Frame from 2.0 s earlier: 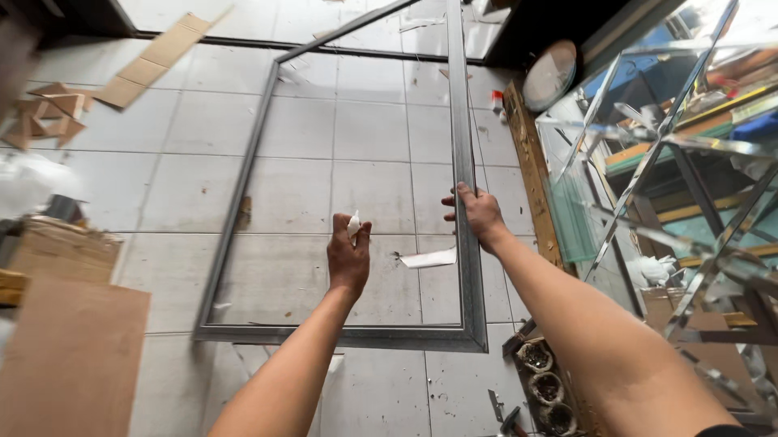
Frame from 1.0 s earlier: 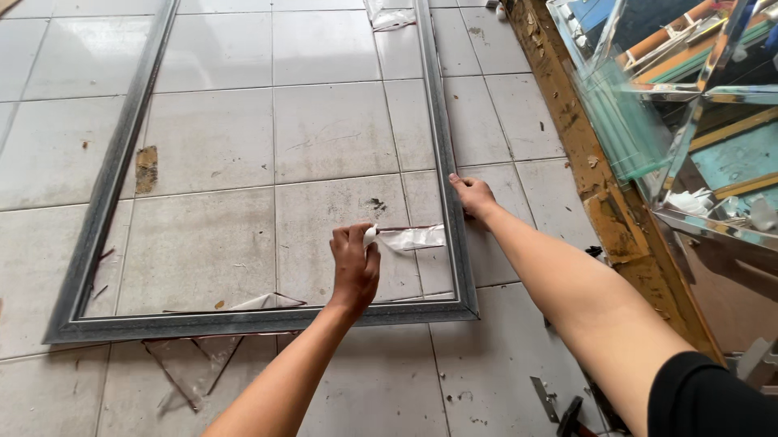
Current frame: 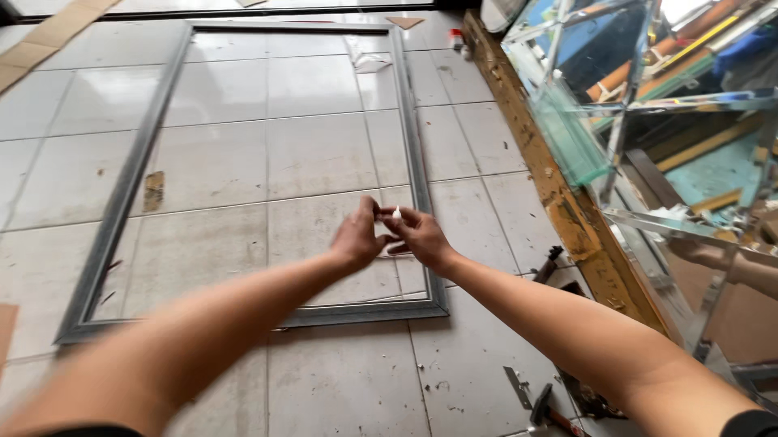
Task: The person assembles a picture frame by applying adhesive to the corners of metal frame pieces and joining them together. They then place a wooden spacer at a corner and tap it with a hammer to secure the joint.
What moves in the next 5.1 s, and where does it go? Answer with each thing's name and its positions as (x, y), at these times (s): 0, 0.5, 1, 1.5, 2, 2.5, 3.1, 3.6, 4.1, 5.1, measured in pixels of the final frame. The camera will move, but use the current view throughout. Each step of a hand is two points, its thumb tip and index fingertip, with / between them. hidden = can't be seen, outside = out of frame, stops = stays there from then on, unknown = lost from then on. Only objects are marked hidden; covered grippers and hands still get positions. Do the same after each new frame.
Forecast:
large gray picture frame: (277, 152) (268, 157) (266, 169) (280, 184) stops
small white glue bottle: (396, 218) (268, 240) (199, 286) (149, 348) (151, 375) (144, 382) (135, 386) (138, 385) (143, 381) (152, 370)
left hand: (392, 245)/(380, 220) (245, 344)/(232, 312) (278, 342)/(254, 298) (277, 367)/(272, 345) outside/(117, 428) (154, 433)/(138, 405) (158, 432)/(131, 402) (158, 429)/(133, 403) stops
right hand: (380, 216)/(377, 210) (245, 251)/(246, 242) (178, 306)/(181, 292) (140, 370)/(126, 361) (151, 395)/(152, 383) (151, 398)/(151, 387) (136, 403)/(148, 390) (142, 400)/(158, 384) (146, 396)/(164, 378) (151, 389)/(171, 370)

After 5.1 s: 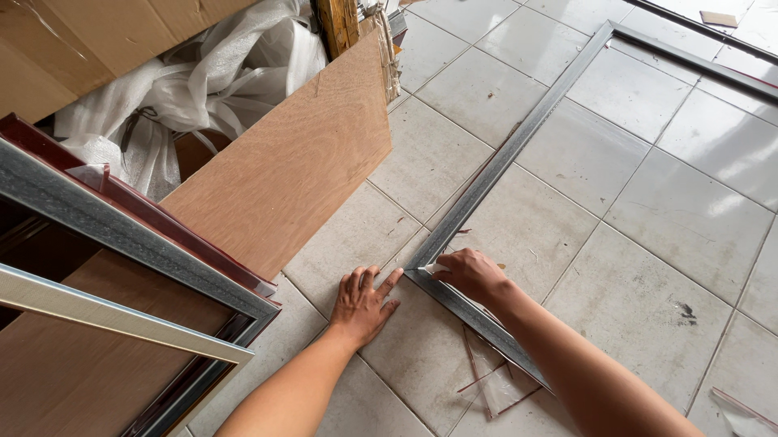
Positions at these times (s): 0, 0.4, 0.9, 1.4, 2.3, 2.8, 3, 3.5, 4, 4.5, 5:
large gray picture frame: (652, 218) (652, 218) (652, 218) (652, 218) (652, 218) (657, 219) (670, 220) outside outside outside outside
small white glue bottle: (435, 267) (404, 244) (347, 254) (353, 260) hidden hidden hidden hidden hidden hidden hidden
left hand: (400, 308)/(402, 276) (413, 256)/(409, 249) (362, 261)/(352, 254) (368, 270)/(359, 264) (420, 239)/(412, 222) (437, 201)/(437, 227) (454, 182)/(465, 215) outside unknown
right hand: (427, 279)/(441, 278) (405, 261)/(401, 238) (412, 309)/(421, 276) (398, 308)/(399, 285) (474, 247)/(466, 238) (471, 208)/(466, 222) (471, 191)/(466, 205) outside unknown

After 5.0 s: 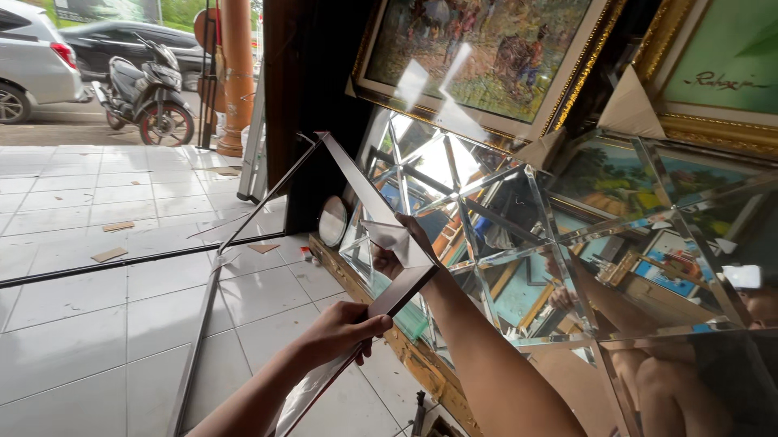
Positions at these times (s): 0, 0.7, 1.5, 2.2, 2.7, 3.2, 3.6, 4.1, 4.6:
large gray picture frame: (298, 297) (308, 311) (307, 309) (308, 313) (258, 277) (200, 266) (167, 308) (99, 396) (109, 427)
left hand: (394, 328)/(378, 347) (415, 359)/(391, 375) (441, 350)/(448, 299) (311, 258)/(348, 282) (325, 169)/(316, 211) (187, 103)/(187, 142) outside/(24, 267) outside outside
right hand: (391, 216)/(377, 235) (406, 249)/(382, 265) (442, 226)/(388, 259) (445, 226)/(388, 265) (306, 169)/(269, 197) (132, 118)/(124, 117) (141, 279)/(158, 298) outside outside

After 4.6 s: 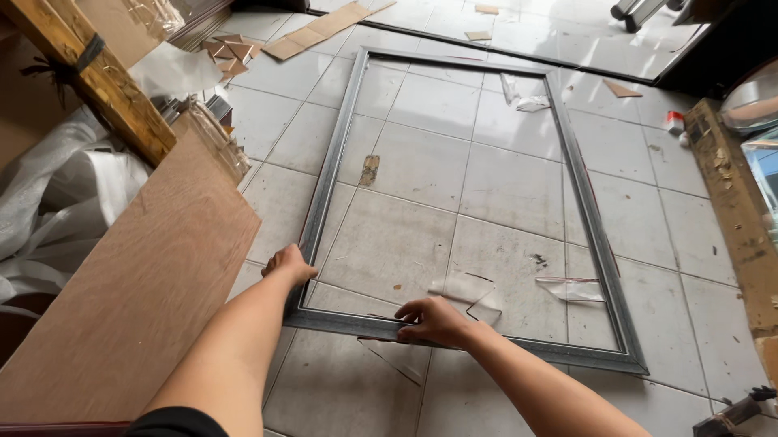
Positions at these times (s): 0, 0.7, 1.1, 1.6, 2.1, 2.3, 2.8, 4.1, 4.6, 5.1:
large gray picture frame: (459, 182) (450, 196) (450, 196) (450, 196) (450, 196) (450, 196) (450, 196) (450, 196) (450, 196) (449, 206)
triangular wooden spacer: hidden hidden hidden hidden hidden outside hidden hidden outside (549, 431)
left hand: (323, 279)/(299, 260) (364, 259)/(377, 229) (479, 270)/(490, 237) (503, 280)/(503, 245) (523, 375)/(508, 330) (545, 414)/(530, 360) outside/(563, 387) outside (506, 425)/(506, 396) (486, 368)/(511, 351)
right hand: (399, 340)/(391, 323) (448, 290)/(440, 283) (532, 254)/(522, 248) (536, 263)/(530, 261) (578, 388)/(570, 379) (601, 414)/(588, 400) outside/(586, 396) outside outside/(540, 432) outside/(548, 428)

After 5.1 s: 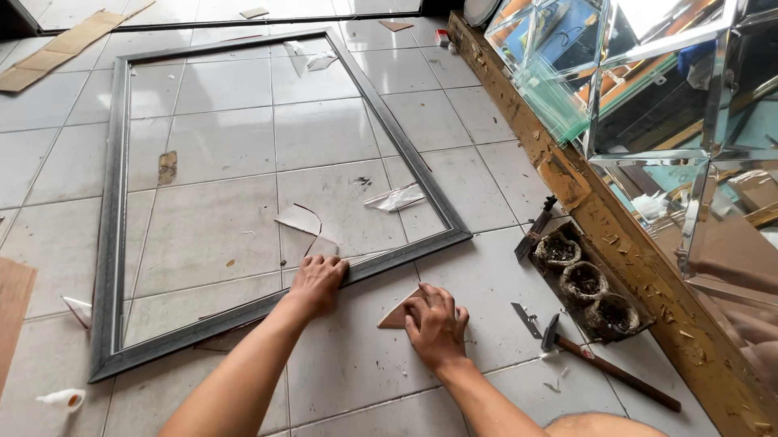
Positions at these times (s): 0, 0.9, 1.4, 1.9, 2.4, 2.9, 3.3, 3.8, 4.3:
large gray picture frame: (255, 170) (240, 180) (244, 179) (243, 178) (243, 178) (243, 176) (252, 179) stops
triangular wooden spacer: (399, 316) (411, 338) (418, 341) (414, 340) (431, 328) (421, 335) (419, 338) (445, 328) (445, 328)
left hand: (331, 294)/(351, 269) (265, 349)/(287, 319) (368, 345)/(389, 311) (364, 350)/(387, 317) (365, 352)/(387, 318) (373, 347)/(394, 316) (384, 361)/(401, 331) (452, 375)/(437, 335) (455, 373)/(439, 331)
right hand: (411, 325)/(407, 316) (436, 355)/(425, 352) (456, 326)/(451, 307) (443, 341)/(449, 322) (462, 335)/(460, 333) (450, 339)/(448, 333) (451, 337)/(446, 332) (479, 314)/(482, 317) (430, 314)/(424, 311)

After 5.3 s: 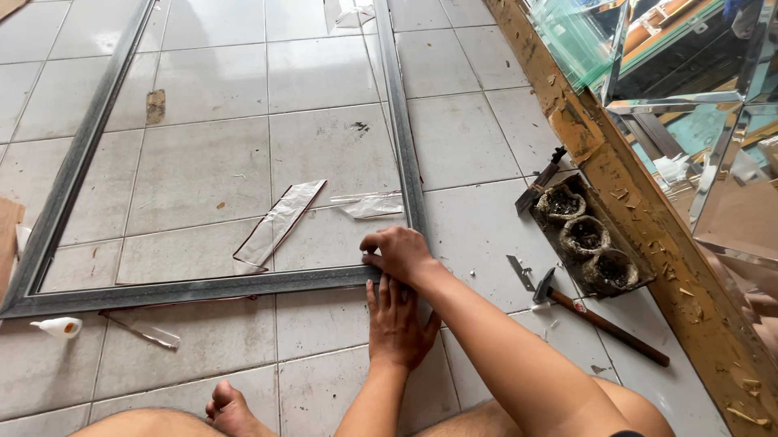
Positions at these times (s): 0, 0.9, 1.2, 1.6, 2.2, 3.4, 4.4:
hammer with wooden handle: (596, 320) (596, 320) (596, 320) (596, 320) (552, 267) (441, 287) (444, 272)
left hand: (442, 316)/(412, 277) (443, 314)/(419, 274) (444, 314)/(419, 274) (446, 318)/(428, 274) (444, 320)/(432, 279) (438, 333)/(426, 282) (439, 330)/(428, 283)
right hand: (359, 265)/(360, 256) (418, 265)/(415, 261) (419, 263)/(417, 261) (487, 259)/(484, 253) (529, 284)/(533, 286) (440, 294)/(432, 261) (441, 289)/(436, 253)

